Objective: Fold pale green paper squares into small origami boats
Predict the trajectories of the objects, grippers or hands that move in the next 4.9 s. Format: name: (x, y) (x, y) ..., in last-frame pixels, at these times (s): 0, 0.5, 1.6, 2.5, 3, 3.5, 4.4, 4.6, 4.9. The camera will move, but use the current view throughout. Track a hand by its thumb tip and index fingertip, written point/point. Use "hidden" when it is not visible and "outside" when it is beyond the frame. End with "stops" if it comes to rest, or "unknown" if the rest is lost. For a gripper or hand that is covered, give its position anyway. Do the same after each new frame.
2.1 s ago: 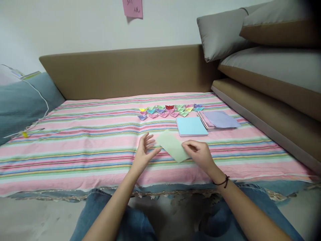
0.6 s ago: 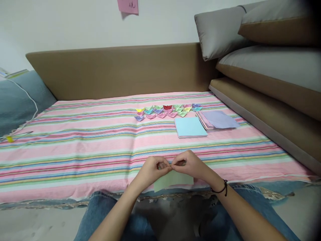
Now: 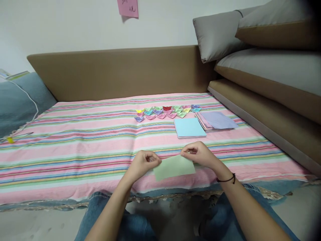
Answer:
pale green paper sheet: (174, 167) (173, 184) (168, 157) (171, 159) (170, 161) (175, 160) (169, 144) (169, 145) (168, 147)
left hand: (161, 161)/(161, 164) (170, 166)/(170, 169) (161, 152)/(159, 148) (166, 157)/(167, 153) (168, 158)/(168, 157) (168, 171)/(173, 159) (162, 156)/(161, 157) (164, 156)/(163, 158) (161, 152)/(160, 150)
right hand: (181, 154)/(182, 158) (179, 165)/(178, 169) (172, 153)/(172, 145) (177, 149)/(176, 153) (175, 152)/(175, 156) (179, 149)/(180, 155) (178, 154)/(178, 154) (179, 151)/(179, 153) (178, 151)/(180, 153)

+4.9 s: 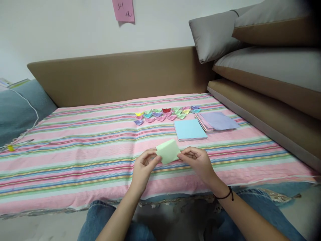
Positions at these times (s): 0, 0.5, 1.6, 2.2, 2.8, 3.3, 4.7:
pale green paper sheet: (169, 151) (170, 157) (173, 166) (174, 171) (172, 164) (168, 161) (175, 173)
left hand: (161, 157)/(160, 154) (163, 159)/(161, 154) (168, 163)/(165, 156) (168, 164)/(168, 157) (166, 160)/(159, 150) (161, 157)/(150, 149) (172, 164)/(162, 155)
right hand: (178, 155)/(181, 157) (176, 156)/(178, 156) (174, 160)/(181, 161) (174, 163)/(181, 164) (175, 158)/(180, 149) (175, 157)/(180, 147) (173, 162)/(180, 147)

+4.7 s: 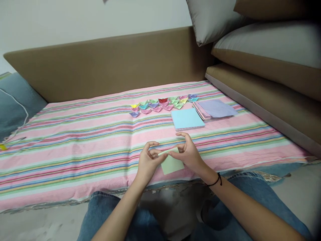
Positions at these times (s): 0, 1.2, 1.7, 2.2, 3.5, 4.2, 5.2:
right hand: (170, 151)/(176, 137) (174, 148)/(177, 134) (176, 143)/(175, 134) (171, 150)/(177, 136) stops

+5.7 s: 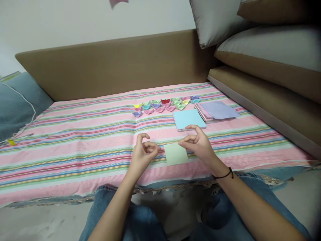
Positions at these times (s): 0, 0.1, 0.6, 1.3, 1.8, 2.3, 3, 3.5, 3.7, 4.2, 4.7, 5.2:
pale green paper sheet: (176, 153) (178, 151) (167, 149) (167, 144) (170, 141) (167, 150) (171, 157) (168, 156) (168, 156) (166, 155) (166, 154) (164, 153)
left hand: (161, 148)/(149, 140) (158, 147)/(148, 140) (164, 148)/(157, 140) (160, 146)/(157, 134) (167, 155)/(161, 135) (168, 155)/(168, 148) (168, 159)/(168, 152) (173, 170)/(177, 163) (172, 171)/(177, 164) (166, 164)/(166, 166) (165, 163)/(164, 163) (177, 174)/(178, 159)
right hand: (180, 142)/(186, 130) (183, 140)/(189, 128) (180, 140)/(177, 136) (179, 144)/(177, 139) (180, 139)/(179, 140) (176, 145)/(180, 134) (177, 160)/(174, 156) (190, 160)/(186, 153) (186, 167)/(181, 162) (183, 160)/(183, 161) (182, 155)/(187, 159) (181, 155)/(187, 158)

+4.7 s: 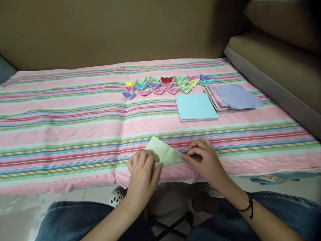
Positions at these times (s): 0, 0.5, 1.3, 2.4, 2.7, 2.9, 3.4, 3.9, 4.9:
pale green paper sheet: (162, 152) (160, 150) (160, 149) (167, 143) (166, 143) (158, 138) (152, 133) (147, 122) (154, 113)
left hand: (160, 164)/(160, 163) (176, 179)/(178, 160) (180, 176)/(174, 155) (172, 174)/(176, 162) (167, 167)/(163, 142) (163, 157)/(164, 154) (157, 151)/(156, 152) (152, 138)/(139, 134) (169, 125)/(148, 117)
right hand: (183, 154)/(189, 159) (182, 153)/(190, 159) (182, 152)/(190, 158) (188, 154)/(192, 156) (194, 154)/(194, 157) (191, 158)/(193, 152) (185, 154)/(188, 152) (179, 144)/(180, 143) (172, 136)/(168, 138)

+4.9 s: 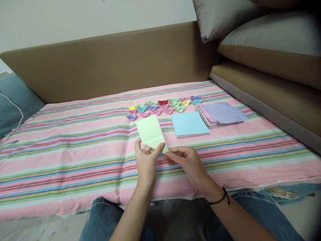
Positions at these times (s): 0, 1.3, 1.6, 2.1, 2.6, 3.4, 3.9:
pale green paper sheet: (151, 134) (150, 137) (151, 137) (148, 137) (148, 138) (146, 138) (149, 139)
left hand: (164, 143)/(148, 136) (162, 146)/(144, 137) (162, 146)/(144, 137) (159, 145)/(141, 138) (159, 146)/(143, 140) (158, 146)/(141, 141) (161, 147)/(144, 141)
right hand: (167, 152)/(165, 154) (165, 157)/(164, 162) (164, 157)/(163, 162) (164, 158)/(164, 164) (163, 159)/(163, 163) (165, 155)/(162, 161) (162, 159)/(162, 167)

